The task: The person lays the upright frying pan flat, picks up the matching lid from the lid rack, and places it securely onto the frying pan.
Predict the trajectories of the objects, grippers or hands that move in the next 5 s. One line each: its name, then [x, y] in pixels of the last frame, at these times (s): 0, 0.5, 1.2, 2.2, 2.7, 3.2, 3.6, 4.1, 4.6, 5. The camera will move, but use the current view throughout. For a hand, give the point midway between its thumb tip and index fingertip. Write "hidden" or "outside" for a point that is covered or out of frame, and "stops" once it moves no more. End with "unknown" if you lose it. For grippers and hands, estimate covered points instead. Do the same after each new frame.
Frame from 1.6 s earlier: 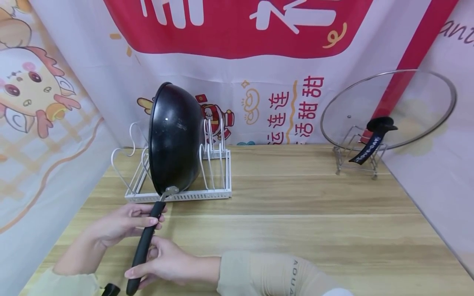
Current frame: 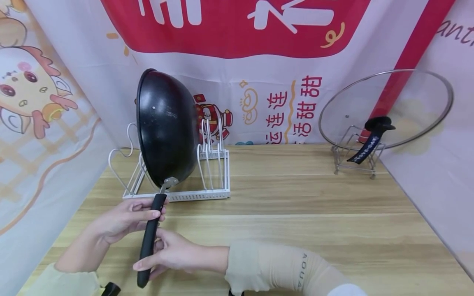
black frying pan: [168, 134] [168, 131] [165, 126] [159, 120] [158, 115] [161, 108] [162, 105] [161, 99] [165, 91] [180, 89]
left hand: [159, 209] [162, 206] [163, 203] [160, 200] [161, 198] [162, 196] [165, 193] [165, 190] [170, 186] [176, 183]
right hand: [136, 254] [140, 251] [142, 247] [140, 246] [143, 245] [144, 247] [146, 243] [148, 240] [154, 235] [160, 234]

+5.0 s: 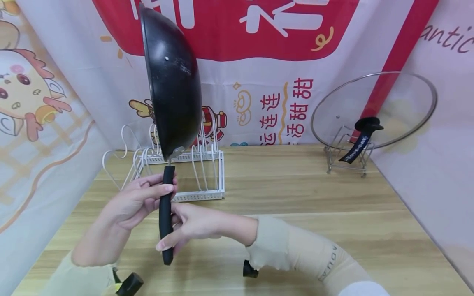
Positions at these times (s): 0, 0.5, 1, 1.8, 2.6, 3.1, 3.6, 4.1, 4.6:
black frying pan: [174, 90] [182, 89] [186, 89] [188, 99] [199, 98] [203, 101] [207, 104] [214, 109] [223, 109]
left hand: [171, 183] [177, 181] [184, 179] [192, 175] [202, 170] [207, 170] [212, 170] [219, 170] [228, 169]
right hand: [155, 234] [162, 233] [168, 234] [177, 231] [187, 227] [193, 224] [199, 222] [207, 222] [214, 221]

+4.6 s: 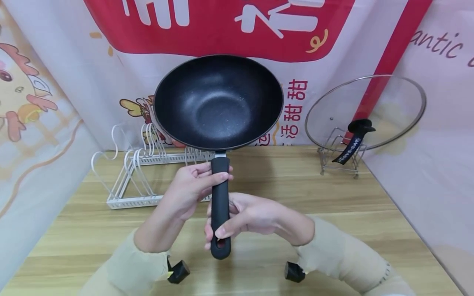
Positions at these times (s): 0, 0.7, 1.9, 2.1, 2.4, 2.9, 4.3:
black frying pan: [219, 110] [233, 112] [262, 120] [263, 121] [262, 124] [262, 129] [264, 142]
left hand: [224, 171] [237, 171] [263, 178] [264, 179] [265, 181] [265, 185] [270, 194]
right hand: [210, 225] [224, 223] [253, 225] [254, 225] [256, 228] [258, 230] [264, 239]

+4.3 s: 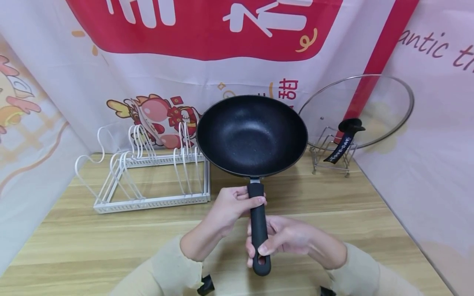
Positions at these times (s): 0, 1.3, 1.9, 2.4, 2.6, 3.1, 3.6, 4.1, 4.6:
black frying pan: [253, 142] [255, 153] [253, 157] [252, 160] [253, 160] [254, 162] [257, 167] stops
left hand: [260, 196] [262, 203] [260, 206] [259, 208] [259, 209] [259, 210] [260, 213] stops
right hand: [253, 242] [254, 248] [251, 249] [250, 251] [250, 251] [249, 251] [248, 253] [245, 255] [243, 253]

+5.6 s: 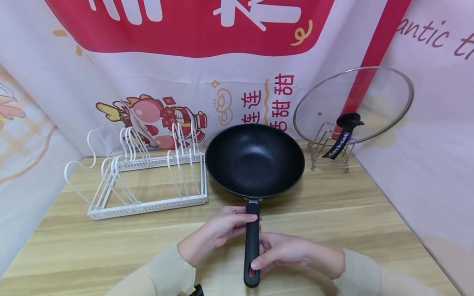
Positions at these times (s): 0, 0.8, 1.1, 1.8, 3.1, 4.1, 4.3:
left hand: [254, 214] [249, 217] [241, 210] [265, 182] [311, 131] [318, 136] [320, 137]
right hand: [245, 257] [266, 243] [278, 225] [302, 188] [343, 161] stops

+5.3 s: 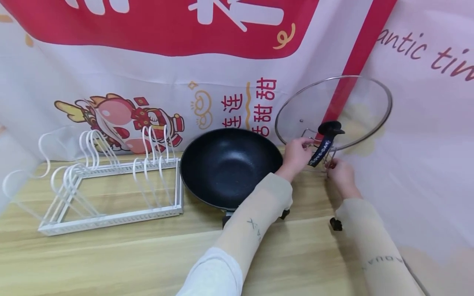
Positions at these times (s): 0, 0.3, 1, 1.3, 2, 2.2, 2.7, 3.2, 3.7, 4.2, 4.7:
glass lid with black knob: [333, 115] [333, 115] [335, 116] [335, 117] [336, 119] [336, 120] [337, 122] [338, 124] [338, 125] stops
small metal wire lid rack: [315, 155] [315, 155] [314, 156] [315, 157] [315, 159] [315, 160] [316, 162] [316, 164] stops
left hand: [309, 144] [309, 143] [309, 146] [308, 147] [307, 150] [307, 150] [307, 153] [307, 155] [307, 156] stops
right hand: [324, 169] [323, 168] [323, 170] [323, 172] [323, 175] [323, 175] [322, 177] [322, 180] [323, 182] [323, 182] [323, 186]

